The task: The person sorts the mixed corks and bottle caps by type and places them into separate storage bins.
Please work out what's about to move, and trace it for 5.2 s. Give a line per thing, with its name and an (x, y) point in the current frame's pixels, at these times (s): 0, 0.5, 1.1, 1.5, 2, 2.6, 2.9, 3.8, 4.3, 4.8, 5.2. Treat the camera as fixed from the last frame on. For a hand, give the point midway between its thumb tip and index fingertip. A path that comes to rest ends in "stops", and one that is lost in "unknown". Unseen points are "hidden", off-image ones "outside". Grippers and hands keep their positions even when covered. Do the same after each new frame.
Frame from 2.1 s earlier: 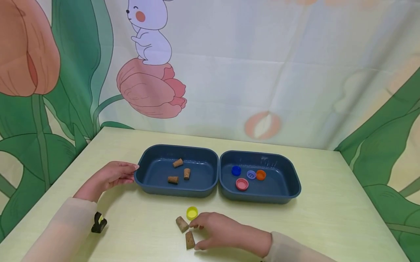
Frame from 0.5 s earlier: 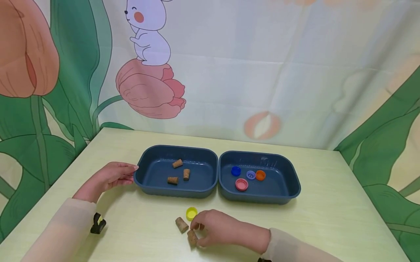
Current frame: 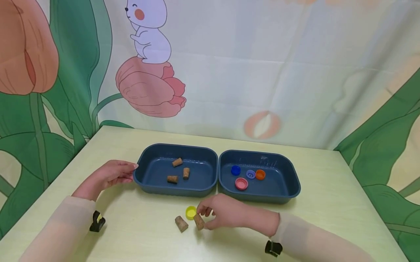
brown cork: (199, 221) (205, 195) (206, 171) (204, 150) (197, 136) (190, 149) (186, 150) (177, 158) (177, 166) (178, 170) (178, 172)
right hand: (198, 211) (203, 189) (204, 166) (202, 148) (196, 136) (187, 146) (183, 147) (177, 153) (177, 161) (177, 164) (179, 165)

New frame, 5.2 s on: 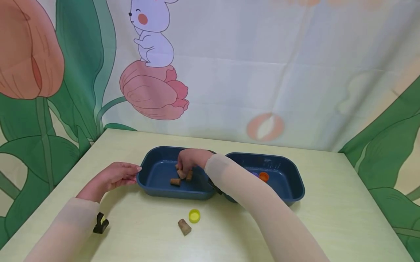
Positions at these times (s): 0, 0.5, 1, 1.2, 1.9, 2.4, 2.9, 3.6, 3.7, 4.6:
right hand: (182, 167) (183, 167) (179, 153) (180, 150) (188, 175) (186, 199) (182, 212) (181, 215) (181, 216) (179, 211)

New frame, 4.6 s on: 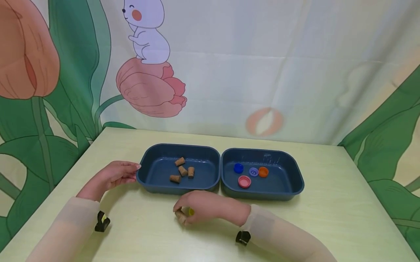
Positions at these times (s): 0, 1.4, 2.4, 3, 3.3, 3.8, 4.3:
pale mottled cork: (181, 216) (212, 191) (207, 169) (203, 159) (199, 154) (198, 152) (199, 159)
right hand: (179, 208) (206, 186) (201, 164) (197, 155) (195, 151) (193, 150) (196, 156)

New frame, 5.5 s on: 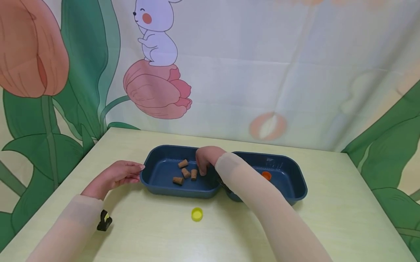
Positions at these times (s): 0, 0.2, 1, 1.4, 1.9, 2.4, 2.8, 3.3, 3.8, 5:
yellow bottle cap: (197, 214) (197, 214) (197, 214) (197, 214) (197, 214) (197, 214) (197, 214) (197, 214) (197, 213) (216, 212)
right hand: (199, 168) (200, 168) (197, 154) (208, 154) (212, 172) (206, 192) (201, 203) (196, 205) (195, 205) (212, 203)

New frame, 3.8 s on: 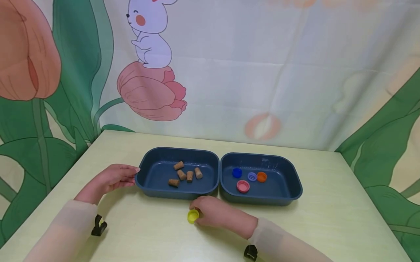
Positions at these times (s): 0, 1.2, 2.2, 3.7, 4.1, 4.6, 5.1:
yellow bottle cap: (193, 215) (212, 214) (261, 195) (263, 169) (259, 172) (258, 179) (257, 184)
right hand: (191, 207) (208, 205) (250, 190) (254, 165) (251, 168) (250, 174) (249, 178)

